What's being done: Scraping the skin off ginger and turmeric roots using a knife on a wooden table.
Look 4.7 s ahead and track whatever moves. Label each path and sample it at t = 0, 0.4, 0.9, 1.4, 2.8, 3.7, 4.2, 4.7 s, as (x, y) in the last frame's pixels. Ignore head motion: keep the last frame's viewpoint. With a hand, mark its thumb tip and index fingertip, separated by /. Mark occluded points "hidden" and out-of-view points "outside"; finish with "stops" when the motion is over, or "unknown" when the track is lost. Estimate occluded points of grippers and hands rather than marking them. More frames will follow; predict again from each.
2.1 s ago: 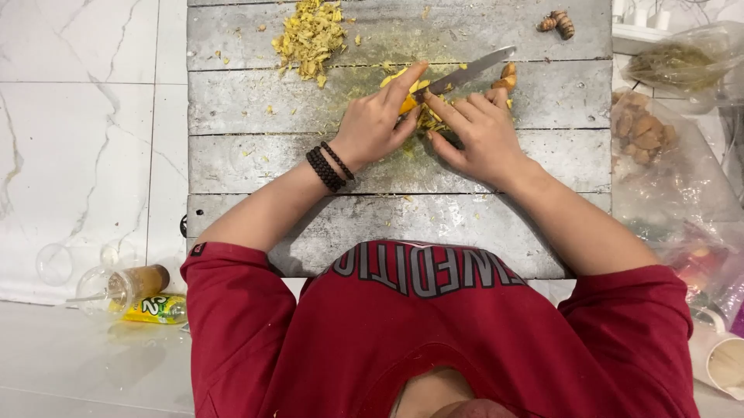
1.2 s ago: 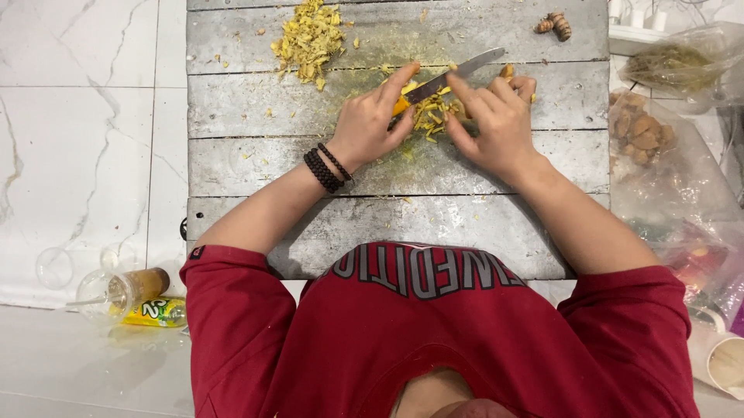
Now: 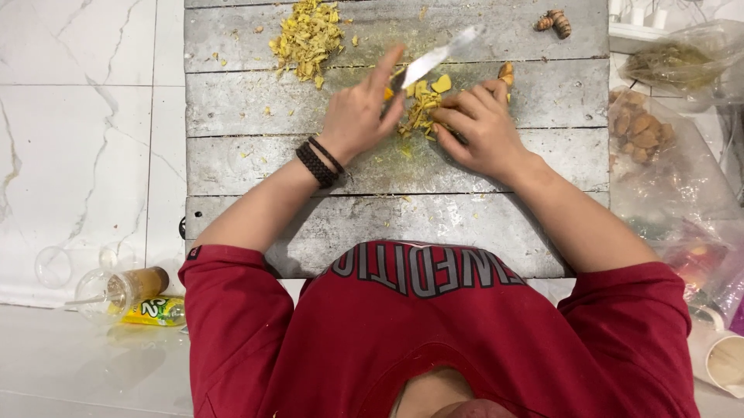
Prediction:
knife with yellow handle: (421, 67) (394, 55) (408, 77) (418, 60) (443, 128) (449, 127) (434, 124) (477, 106)
left hand: (400, 92)/(398, 49) (383, 75)/(380, 59) (393, 95)/(380, 85) (403, 89)/(407, 61) (426, 140)/(420, 140) (423, 139)/(408, 147) (402, 131)/(393, 136) (436, 133)/(451, 115)
right hand: (431, 125)/(432, 116) (423, 140)/(418, 118) (422, 141)/(417, 120) (414, 158)/(409, 127) (416, 151)/(420, 130) (438, 135)/(434, 90) (437, 129)/(437, 88) (423, 146)/(430, 130)

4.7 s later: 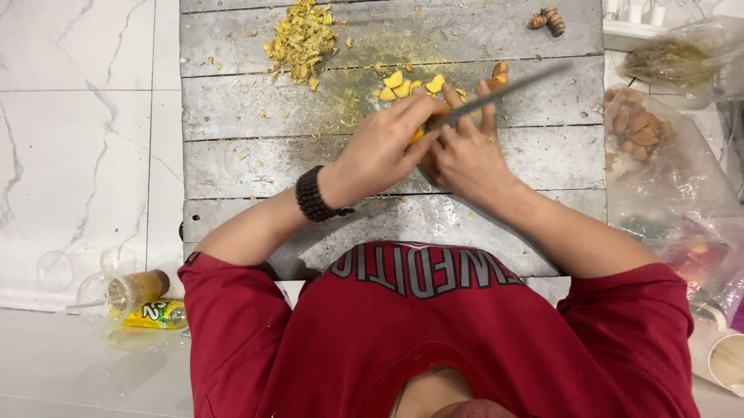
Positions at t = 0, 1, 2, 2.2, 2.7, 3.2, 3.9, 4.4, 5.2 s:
knife with yellow handle: (471, 107) (485, 186) (489, 211) (486, 198) (469, 147) (408, 67) (455, 68) (461, 113) (467, 102)
small yellow ginger slice: hidden hidden hidden hidden hidden hidden (458, 87) (453, 99) (452, 103)
left hand: (431, 134)/(445, 116) (447, 164)/(462, 151) (459, 187)/(491, 165) (447, 172)/(486, 152) (450, 157)/(462, 149) (399, 103)/(386, 90) (427, 94)/(442, 59) (439, 122)/(454, 82) (441, 115)/(461, 87)
right hand: (419, 147)/(426, 131) (414, 145)/(416, 97) (479, 149)/(474, 158) (444, 166)/(447, 166) (415, 190)/(428, 194) (436, 123)/(435, 118) (461, 96)/(458, 81) (457, 97)/(455, 96) (454, 107)/(461, 91)

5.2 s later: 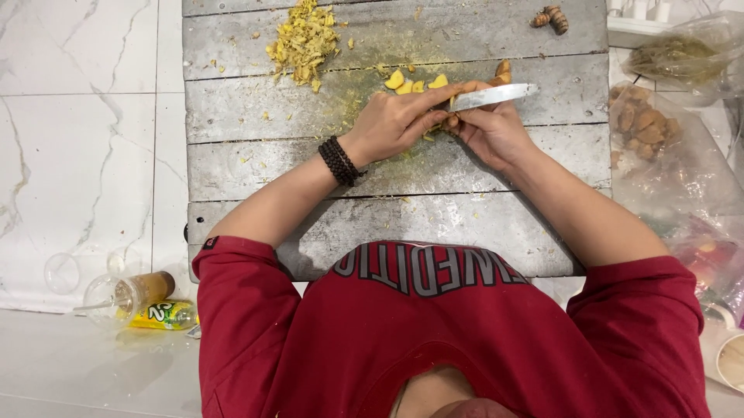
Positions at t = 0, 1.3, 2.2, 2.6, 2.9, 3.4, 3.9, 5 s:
left hand: (441, 114)/(461, 87) (442, 121)/(455, 91) (441, 117)/(449, 103) (441, 116)/(447, 81) (444, 121)/(451, 80) (443, 121)/(453, 87) (439, 118)/(450, 95) (441, 121)/(446, 84)
right hand: (454, 106)/(461, 90) (457, 95)/(463, 94) (452, 111)/(458, 88) (458, 100)/(460, 91) (462, 91)/(464, 89) (459, 95)/(462, 90) (453, 112)/(457, 98) (458, 94)/(459, 91)

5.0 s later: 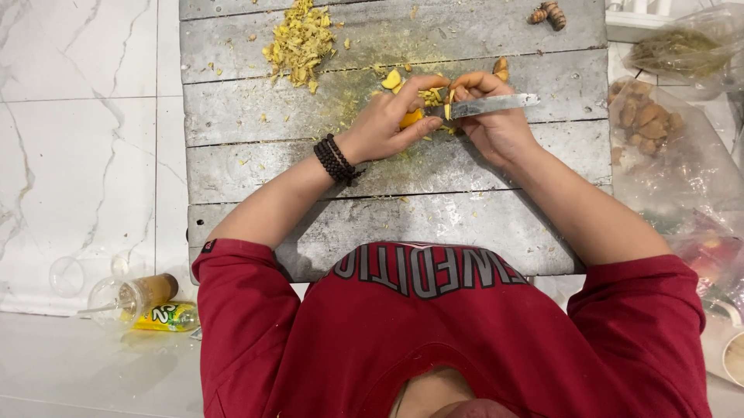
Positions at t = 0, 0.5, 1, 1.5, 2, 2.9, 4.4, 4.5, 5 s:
knife with yellow handle: (465, 108) (455, 79) (457, 68) (440, 72) (410, 64) (428, 53) (453, 97) stops
left hand: (438, 120)/(443, 83) (431, 101)/(434, 65) (423, 94)/(439, 71) (417, 93)/(416, 51) (393, 88)/(387, 78) (409, 78)/(416, 41) (427, 113)/(444, 93) (428, 114)/(443, 93) (429, 114)/(438, 82)
right hand: (455, 92)/(456, 90) (441, 112)/(436, 111) (448, 106)/(443, 92) (447, 108)/(441, 94) (438, 114)/(435, 105) (452, 98)/(447, 77) (453, 108)/(451, 88) stops

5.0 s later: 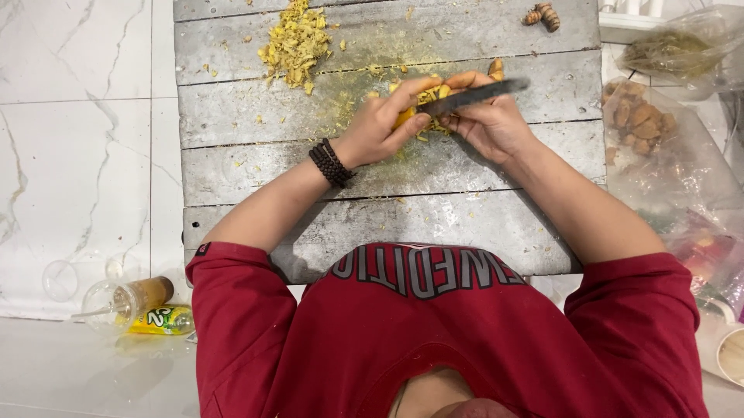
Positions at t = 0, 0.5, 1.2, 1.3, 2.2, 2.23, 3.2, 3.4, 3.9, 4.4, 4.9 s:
left hand: (425, 114)/(434, 82) (428, 122)/(440, 89) (426, 114)/(434, 82) (429, 120)/(438, 82) (428, 121)/(442, 88) (428, 121)/(441, 90) (435, 122)/(450, 80) (432, 122)/(445, 82) stops

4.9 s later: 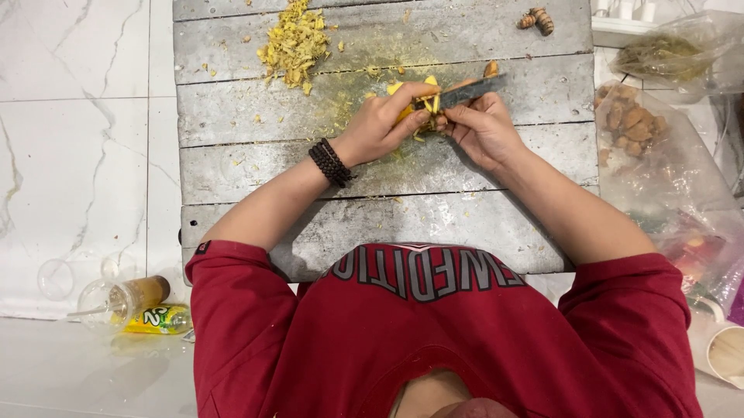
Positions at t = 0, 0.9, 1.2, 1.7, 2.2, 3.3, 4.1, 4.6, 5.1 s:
knife with yellow handle: (449, 99) (456, 111) (453, 99) (458, 114) (457, 111) (453, 111) (456, 99) (450, 76) (451, 103)
small yellow ginger slice: (437, 103) (442, 98) (438, 102) (443, 98) (443, 99) (439, 100) (437, 103) (440, 102) (445, 90)
left hand: (427, 115)/(440, 89) (431, 125)/(441, 84) (425, 115)/(442, 88) (431, 125)/(443, 82) (430, 125)/(441, 83) (429, 126)/(438, 83) (425, 117)/(440, 91) (422, 104)/(433, 78) (430, 117)/(435, 71)

